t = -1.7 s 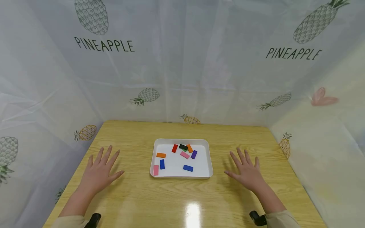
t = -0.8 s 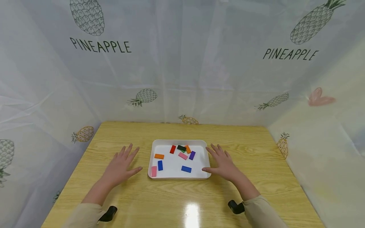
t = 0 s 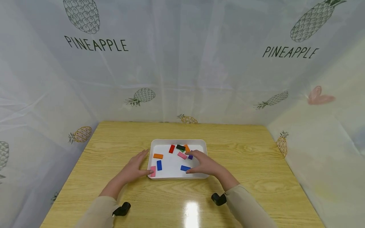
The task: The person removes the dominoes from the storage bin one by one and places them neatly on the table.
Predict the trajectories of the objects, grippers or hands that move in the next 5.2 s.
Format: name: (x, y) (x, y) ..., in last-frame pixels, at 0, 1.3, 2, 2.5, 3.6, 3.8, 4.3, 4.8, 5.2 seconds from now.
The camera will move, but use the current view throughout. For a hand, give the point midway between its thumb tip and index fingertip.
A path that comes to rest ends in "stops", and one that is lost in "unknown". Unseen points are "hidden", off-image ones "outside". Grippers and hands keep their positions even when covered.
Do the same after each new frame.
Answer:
blue domino: (185, 168) (185, 168) (185, 168) (185, 169) (187, 170) (187, 169) (194, 163) (203, 158) (209, 157)
right hand: (186, 165) (186, 172) (186, 173) (186, 173) (190, 171) (191, 170) (197, 162) (206, 155) (210, 155)

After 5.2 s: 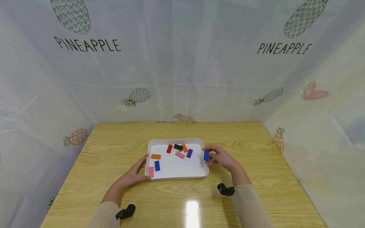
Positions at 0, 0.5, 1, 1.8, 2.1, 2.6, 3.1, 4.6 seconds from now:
right hand: (207, 154) (212, 154) (215, 154) (214, 154) (213, 155) (213, 155) (213, 155) (198, 151)

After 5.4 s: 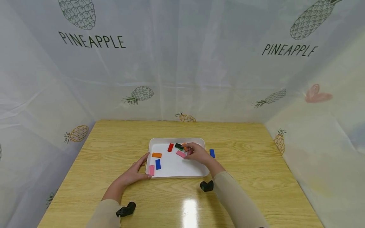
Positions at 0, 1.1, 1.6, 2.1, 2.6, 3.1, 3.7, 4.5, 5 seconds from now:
pink domino: (181, 154) (181, 154) (181, 155) (181, 156) (185, 154) (192, 152) (208, 148) (220, 151) (220, 153)
right hand: (184, 154) (180, 157) (180, 158) (181, 158) (185, 157) (192, 155) (208, 151) (221, 154) (221, 156)

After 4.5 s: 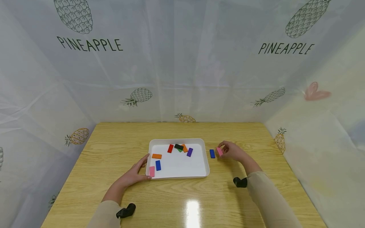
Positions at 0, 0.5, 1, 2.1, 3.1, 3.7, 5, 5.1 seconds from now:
right hand: (221, 154) (220, 156) (220, 156) (219, 155) (202, 151) (192, 154) stops

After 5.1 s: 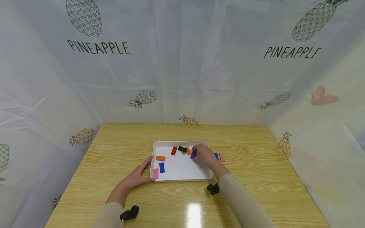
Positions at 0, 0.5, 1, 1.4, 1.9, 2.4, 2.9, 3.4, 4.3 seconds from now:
purple domino: (193, 155) (194, 153) (200, 154) (209, 153) (218, 154) (226, 156) (228, 157) stops
right hand: (193, 157) (193, 156) (201, 156) (209, 155) (219, 157) (226, 159) (229, 160) stops

